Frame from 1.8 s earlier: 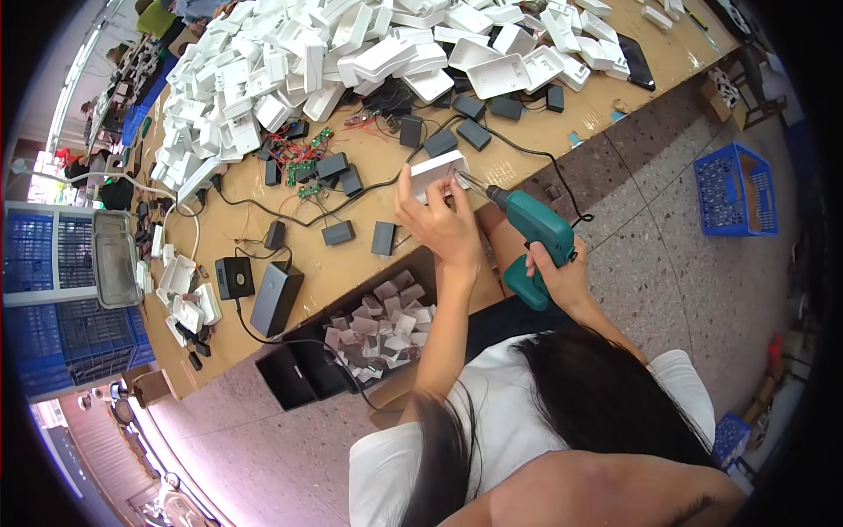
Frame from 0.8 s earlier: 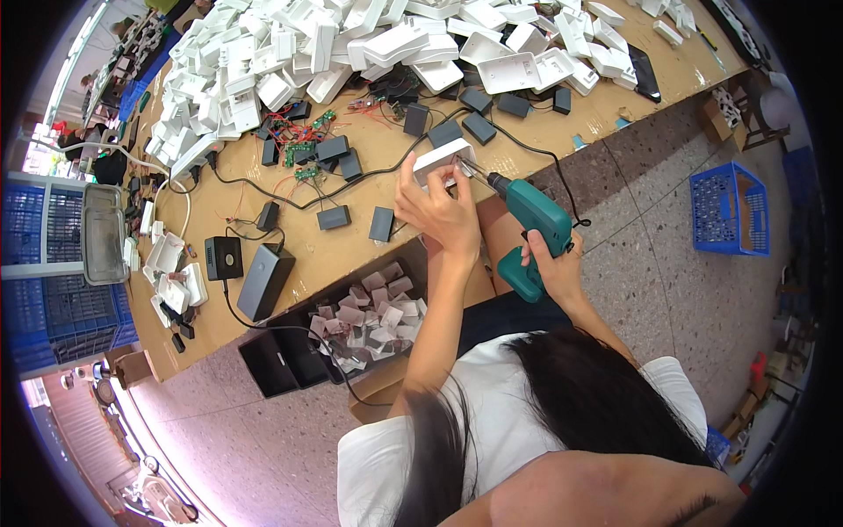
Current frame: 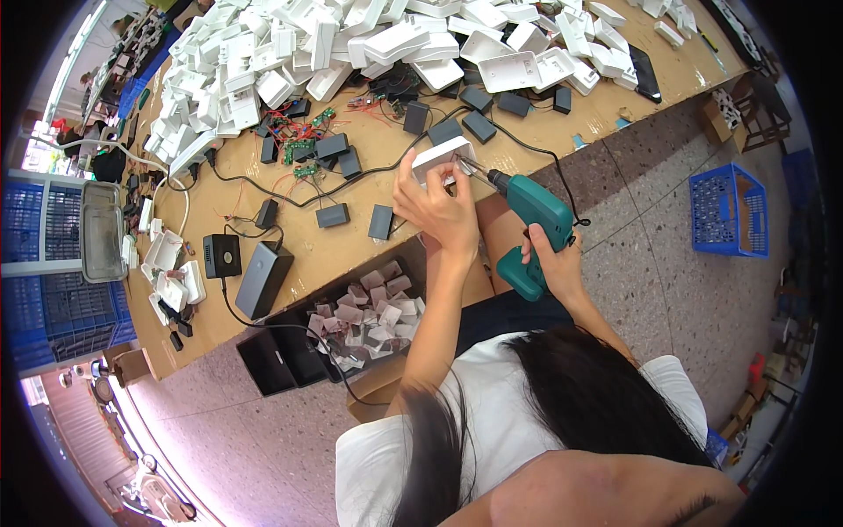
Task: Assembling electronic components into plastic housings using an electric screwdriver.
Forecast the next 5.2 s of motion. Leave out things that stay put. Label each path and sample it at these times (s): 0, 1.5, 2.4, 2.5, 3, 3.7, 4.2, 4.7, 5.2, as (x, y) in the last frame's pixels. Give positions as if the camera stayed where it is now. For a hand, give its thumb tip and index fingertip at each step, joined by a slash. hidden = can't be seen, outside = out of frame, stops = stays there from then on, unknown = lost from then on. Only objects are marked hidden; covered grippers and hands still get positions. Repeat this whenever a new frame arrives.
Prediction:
green soldering gun: (537, 212) (582, 225) (668, 249) (676, 243) (679, 231) (659, 202) (674, 208) (677, 203) (677, 199)
white plastic housing: (443, 159) (448, 160) (450, 174) (286, 198) hidden hidden hidden hidden hidden
white plastic housing: hidden hidden hidden hidden hidden (364, 85) (453, 156) (466, 156) (466, 156)
small black module with wires: (381, 221) (381, 221) (345, 291) (338, 306) hidden hidden hidden hidden hidden
left hand: (454, 168)/(449, 172) (457, 169)/(454, 173) (455, 205)/(406, 156) (336, 239)/(276, 189) (158, 200)/(132, 189) (376, 107)/(379, 95) (485, 195)/(488, 167) (326, 78)/(320, 81) (341, 114)/(339, 115)
right hand: (530, 224)/(524, 233) (575, 239)/(558, 236) (664, 264)/(633, 254) (676, 266)/(647, 251) (683, 251)/(649, 239) (657, 217)/(634, 210) (671, 223)/(648, 215) (675, 218)/(653, 211) (677, 214)/(653, 204)

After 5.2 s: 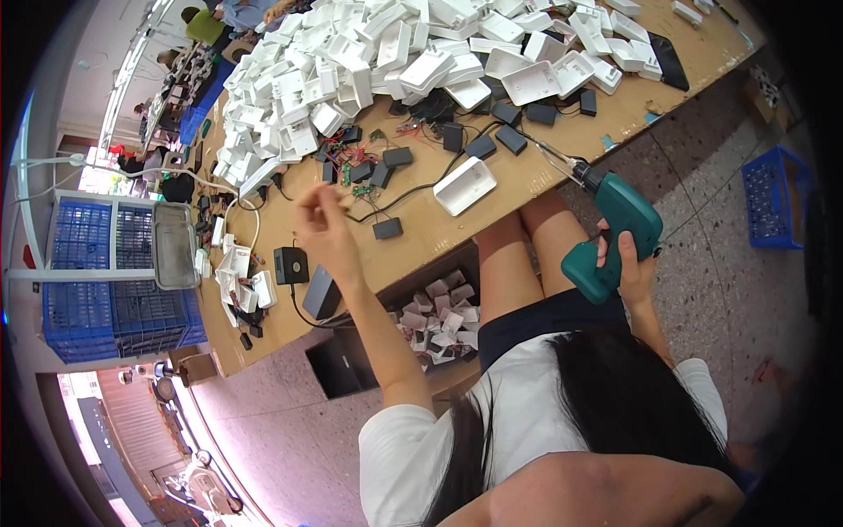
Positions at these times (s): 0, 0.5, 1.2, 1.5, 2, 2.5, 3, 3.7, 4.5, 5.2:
green soldering gun: (628, 213) (618, 213) (543, 192) (532, 185) (527, 184) (524, 185) (530, 189) (541, 196) (532, 196) (533, 198)
white plastic housing: (465, 186) (465, 186) (465, 167) (464, 166) (463, 166) (462, 167) (465, 168) stops
left hand: (325, 189)/(326, 188) (480, 212)/(483, 205) (469, 165)/(463, 167) (466, 162)/(460, 165) (464, 163)/(458, 165) (463, 164)/(457, 165) (465, 166)/(458, 168) (468, 171)/(462, 172) stops
right hand: (623, 230)/(605, 221) (614, 227)/(598, 224) (537, 207)/(540, 199) (526, 200)/(529, 192) (521, 196)/(525, 187) (518, 198)/(522, 190) (521, 204)/(524, 200) (531, 213)/(533, 208) (523, 212)/(526, 205) (523, 213)/(526, 208)

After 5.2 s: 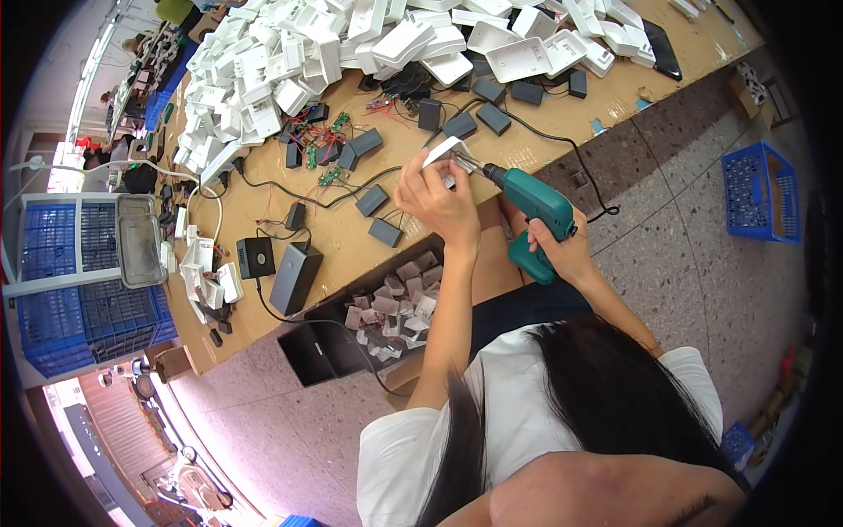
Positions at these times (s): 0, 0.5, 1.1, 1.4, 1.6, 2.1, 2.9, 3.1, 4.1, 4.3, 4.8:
green soldering gun: (537, 202) (536, 202) (541, 202) (542, 205) (542, 207) (551, 211) (594, 225) (598, 227) (662, 278) (661, 270) (647, 252)
white plastic housing: (448, 157) (446, 158) (447, 159) (448, 160) (448, 161) (448, 163) (461, 169) (464, 171) (487, 202) (492, 200) (481, 189)
left hand: (453, 163)/(446, 168) (450, 166)/(445, 171) (452, 165)/(445, 168) (452, 167)/(445, 170) (451, 169)/(446, 174) (452, 170)/(446, 173) (463, 176)/(456, 177) (465, 178)/(456, 177) (483, 249)/(489, 237) (499, 235)/(503, 230) (521, 215)/(520, 206)

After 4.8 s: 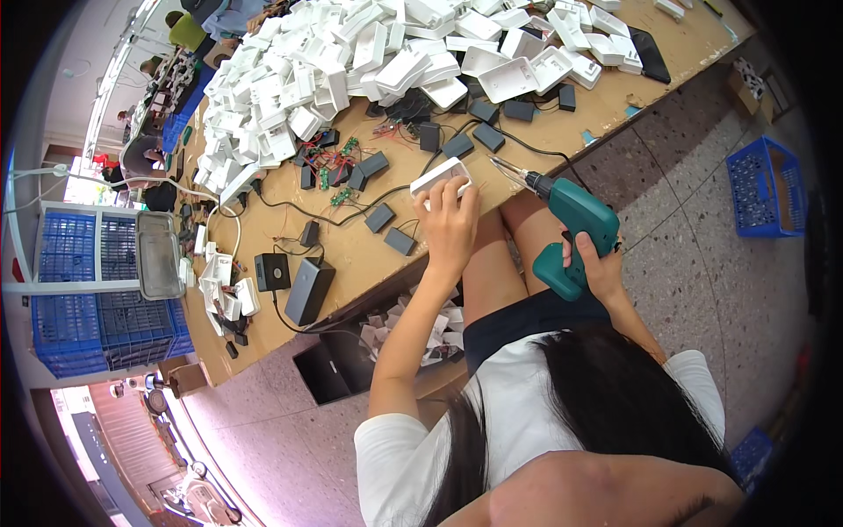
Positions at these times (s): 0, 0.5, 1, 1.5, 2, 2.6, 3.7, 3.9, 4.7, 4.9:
green soldering gun: (584, 215) (587, 208) (561, 209) (504, 217) (475, 214) hidden (462, 216) (462, 218) (463, 226) (466, 226)
white plastic housing: (441, 179) (443, 173) (432, 177) (417, 179) (402, 182) (395, 185) (391, 188) stops
left hand: (477, 198)/(473, 190) (479, 193)/(471, 187) (446, 191)/(442, 191) (424, 191)/(416, 192) (408, 194)/(400, 194) (399, 195)/(396, 196) (394, 200)/(390, 199) stops
right hand: (574, 232)/(564, 230) (576, 225)/(569, 225) (555, 225)/(546, 223) (495, 236)/(497, 223) (467, 231)/(470, 223) unknown

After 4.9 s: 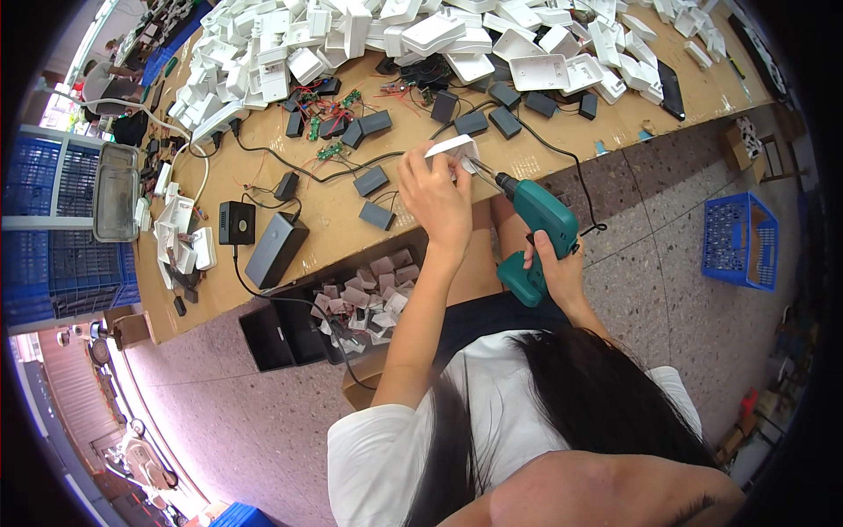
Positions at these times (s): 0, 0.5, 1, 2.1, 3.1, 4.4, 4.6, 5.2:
green soldering gun: (545, 215) (617, 242) (647, 267) (692, 266) (708, 251) hidden (750, 243) (686, 230)
white plastic housing: (452, 153) (464, 162) (450, 190) hidden hidden hidden hidden hidden
white plastic housing: hidden hidden hidden (349, 13) (470, 174) (470, 174) (470, 174) (491, 158)
small black module with wires: (371, 180) (371, 180) (371, 180) (371, 180) (371, 180) (285, 200) (335, 194) (383, 193)
left hand: (455, 170)/(449, 169) (464, 177)/(459, 177) (447, 215)/(416, 174) (355, 18)/(337, 13) (375, 189)/(354, 176) (263, 201)/(267, 187) (423, 204)/(426, 200) (510, 181)/(509, 172)
right hand: (533, 233)/(529, 234) (608, 261)/(590, 252) (639, 289)/(614, 271) (690, 285)/(660, 268) (707, 273)/(680, 257) unknown

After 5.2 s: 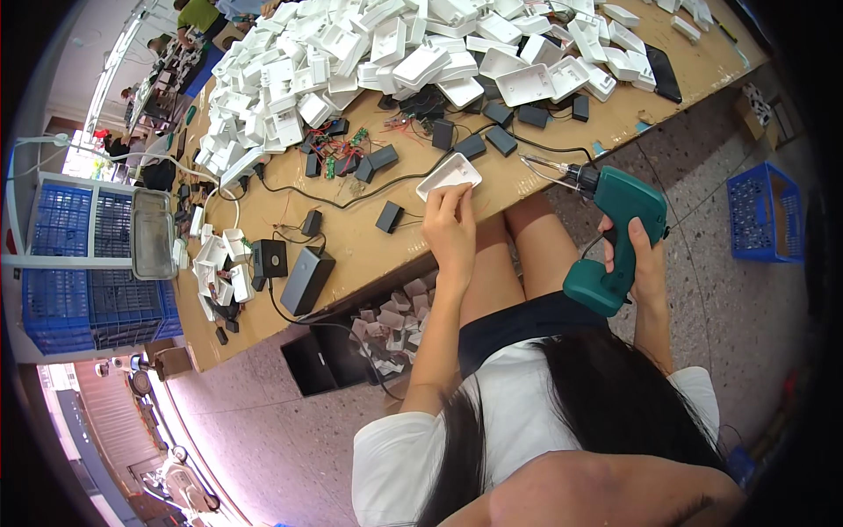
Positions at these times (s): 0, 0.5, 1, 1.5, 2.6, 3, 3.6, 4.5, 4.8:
green soldering gun: (628, 204) (570, 223) (523, 205) (508, 196) (497, 195) (497, 193) (502, 199) (590, 198) (592, 196)
white plastic housing: (449, 177) (449, 178) (442, 168) (436, 164) (424, 167) (425, 168) (424, 172) (446, 173) (450, 172)
left hand: (466, 193)/(464, 186) (456, 197)/(453, 196) (449, 178)/(446, 182) (442, 176)/(438, 177) (431, 177)/(426, 179) (430, 178)/(426, 179) (430, 181)/(426, 183) (474, 190)/(464, 187) (481, 203)/(477, 201)
right hand: (634, 216)/(609, 208) (565, 235)/(554, 238) (514, 220)/(519, 215) (500, 211)/(505, 206) (488, 211)/(491, 208) (488, 208)/(490, 211) (492, 214)/(494, 219) (589, 210)/(574, 214) (590, 207)/(575, 211)

